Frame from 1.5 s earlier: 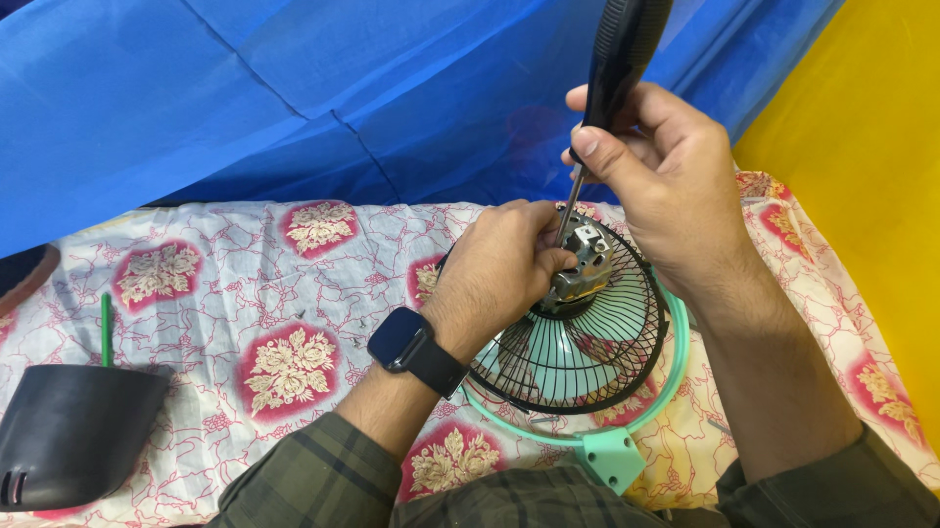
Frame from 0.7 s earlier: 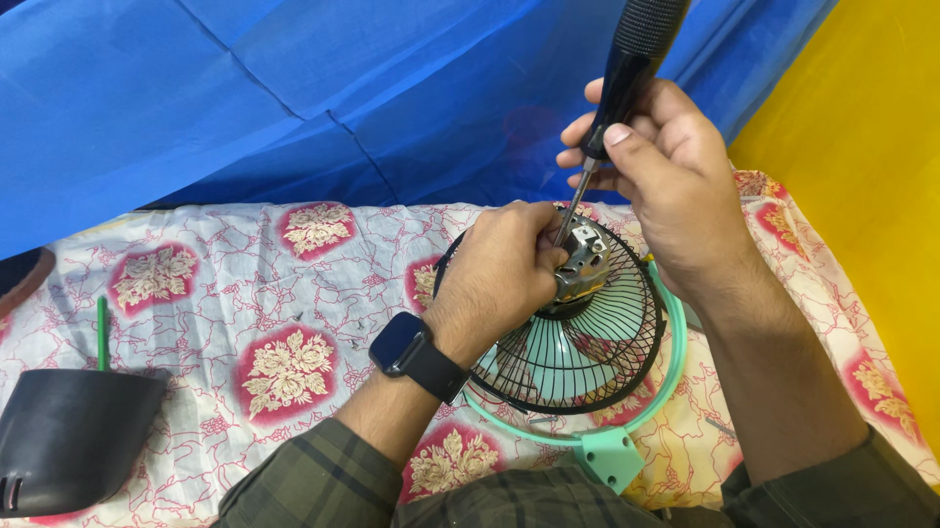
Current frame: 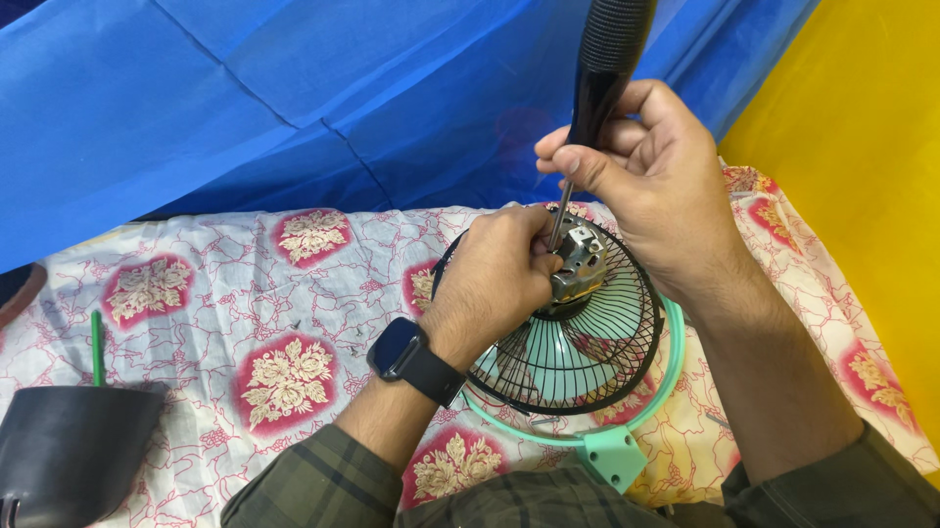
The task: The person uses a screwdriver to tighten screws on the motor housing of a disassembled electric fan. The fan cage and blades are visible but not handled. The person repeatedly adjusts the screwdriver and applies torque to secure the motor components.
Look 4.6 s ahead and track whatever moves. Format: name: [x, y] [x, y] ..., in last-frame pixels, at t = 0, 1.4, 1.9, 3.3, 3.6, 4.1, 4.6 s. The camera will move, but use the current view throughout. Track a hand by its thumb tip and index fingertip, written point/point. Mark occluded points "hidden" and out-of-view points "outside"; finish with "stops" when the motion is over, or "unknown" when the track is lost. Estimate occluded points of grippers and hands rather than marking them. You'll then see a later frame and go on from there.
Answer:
left hand: [549, 260]/[547, 246] [559, 268]/[548, 243] [573, 268]/[548, 244] [559, 269]/[547, 249] stops
right hand: [563, 144]/[577, 100] [584, 129]/[568, 100] [581, 132]/[568, 98] [571, 140]/[578, 108] [601, 132]/[578, 97] [593, 133]/[573, 94] [588, 138]/[577, 93]

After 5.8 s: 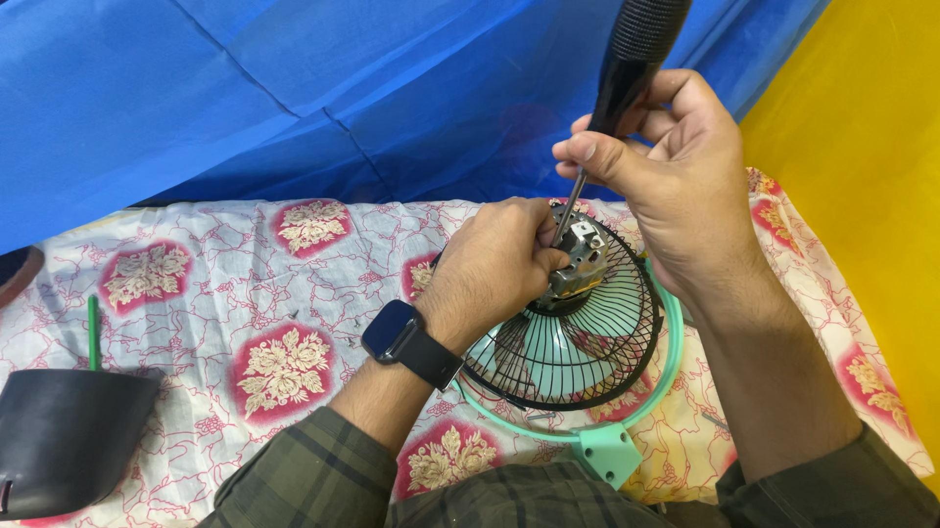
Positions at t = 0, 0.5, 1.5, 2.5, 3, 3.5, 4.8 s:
right hand: [581, 133]/[611, 87] [597, 116]/[589, 94] [573, 128]/[588, 88] [579, 120]/[590, 99] [594, 115]/[604, 95] [584, 119]/[580, 98] [607, 107]/[596, 93]

